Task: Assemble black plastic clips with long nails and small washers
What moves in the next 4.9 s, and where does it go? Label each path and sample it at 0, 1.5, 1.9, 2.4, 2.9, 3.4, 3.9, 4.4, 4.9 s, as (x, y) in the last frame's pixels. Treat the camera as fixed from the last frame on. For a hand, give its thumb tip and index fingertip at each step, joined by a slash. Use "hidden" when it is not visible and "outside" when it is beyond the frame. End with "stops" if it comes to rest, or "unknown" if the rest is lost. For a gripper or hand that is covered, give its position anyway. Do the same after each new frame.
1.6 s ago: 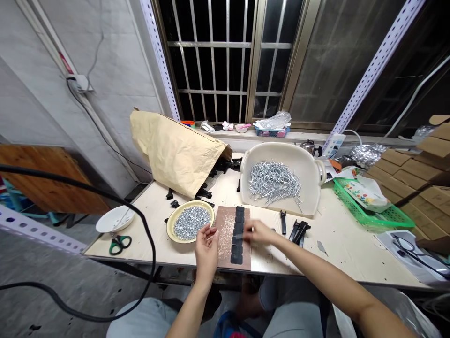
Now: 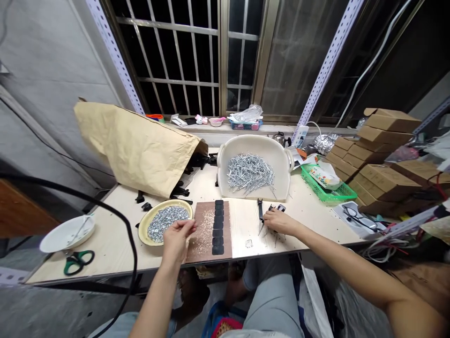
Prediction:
black plastic clip with nail: (273, 220) (228, 205) (228, 209) (226, 208) (226, 234) (258, 262) hidden hidden hidden
black plastic clip with nail: (272, 219) (272, 219) (272, 219) (272, 219) (272, 219) (272, 219) (280, 223) (234, 226) (228, 227)
left hand: (195, 221)/(191, 222) (206, 231)/(199, 224) (197, 233)/(191, 228) (194, 234)/(190, 230) (196, 237)/(194, 233) (174, 223)/(174, 223) (177, 213)/(177, 215) (216, 224)/(211, 221) (214, 225)/(207, 220)
right hand: (268, 223)/(269, 228) (225, 210)/(227, 213) (222, 215)/(225, 216) (221, 215)/(223, 219) (222, 232)/(224, 232) (260, 270)/(261, 266) (280, 233)/(275, 235) (232, 227)/(228, 227) (226, 227)/(227, 231)

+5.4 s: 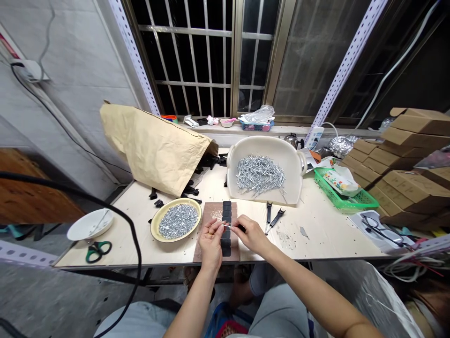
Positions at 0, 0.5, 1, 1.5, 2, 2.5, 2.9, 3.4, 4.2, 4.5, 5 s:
black plastic clip with nail: (239, 228) (236, 245) (236, 209) (234, 237) hidden hidden hidden hidden hidden hidden hidden
black plastic clip with nail: (276, 219) (276, 219) (276, 219) (276, 219) (276, 219) (266, 228) (247, 232) (246, 234) (238, 248) (236, 239) (257, 260)
left hand: (223, 226)/(216, 219) (205, 229)/(199, 223) (200, 230)/(194, 224) (186, 221)/(185, 220) (191, 209)/(190, 212) (226, 226)/(220, 218) (228, 229)/(220, 220) (230, 233)/(220, 220) (204, 230)/(198, 224) (201, 232)/(195, 226) (185, 221)/(182, 217)
right hand: (233, 228)/(234, 230) (229, 228)/(233, 229) (230, 217)/(232, 221) (230, 236)/(234, 235) (301, 256)/(297, 252) (262, 228)/(260, 232) (241, 232)/(241, 234) (240, 235)/(240, 236) (232, 236)/(234, 234) (230, 233)/(232, 231) (258, 273)/(257, 268)

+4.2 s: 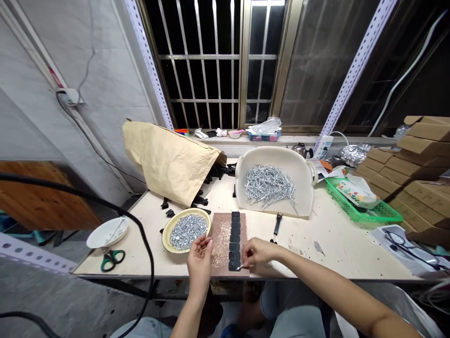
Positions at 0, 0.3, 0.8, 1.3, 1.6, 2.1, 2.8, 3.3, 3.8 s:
black plastic clip with nail: (249, 260) (246, 250) (269, 273) hidden hidden hidden hidden hidden hidden
black plastic clip with nail: (278, 224) (278, 224) (278, 224) (278, 224) (276, 225) (248, 239) (249, 226) (245, 217) (246, 243)
left hand: (215, 240)/(208, 234) (211, 241)/(205, 235) (195, 230)/(193, 226) (190, 226)/(191, 227) (199, 225)/(197, 225) (229, 235)/(222, 230) (232, 238)/(221, 224) (218, 239)/(213, 232) (208, 238)/(204, 232)
right hand: (241, 247)/(244, 245) (240, 243)/(242, 241) (271, 288)/(269, 283) (288, 242)/(282, 241) (272, 230)/(269, 235) (240, 238)/(242, 242) (242, 224)/(244, 227) (238, 228)/(240, 232) (239, 239)/(241, 239)

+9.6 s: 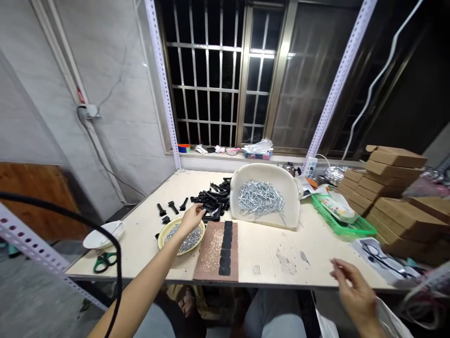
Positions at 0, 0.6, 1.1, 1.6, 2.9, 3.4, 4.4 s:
bunch of black plastic clips: (212, 211) (212, 211) (213, 212) (213, 211) (218, 238) (214, 243) (207, 242)
left hand: (205, 211)/(206, 206) (208, 194)/(210, 195) (214, 209)/(219, 212) (215, 208)/(217, 208) (228, 239)/(226, 236) (218, 246)/(217, 243) (218, 247)/(212, 238)

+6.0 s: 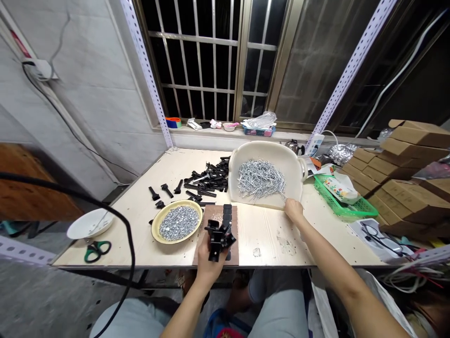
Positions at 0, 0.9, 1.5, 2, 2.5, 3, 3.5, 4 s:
bunch of black plastic clips: (219, 238) (245, 260) (234, 252) (231, 248) (234, 252) (233, 247) (226, 244) (223, 240)
long silver nail: hidden hidden hidden (245, 212) (229, 240) hidden hidden hidden
left hand: (229, 247)/(220, 232) (244, 269)/(246, 255) (242, 263)/(238, 247) (241, 257)/(234, 244) (242, 257)/(236, 246) (242, 255)/(235, 242) (236, 256)/(229, 241) (235, 252)/(229, 240)
right hand: (290, 206)/(287, 206) (247, 223)/(242, 210) (257, 203)/(256, 206) (251, 200)/(250, 194) (239, 235)/(242, 242) (238, 235)/(224, 230) (253, 199)/(250, 202) (237, 226)/(240, 228)

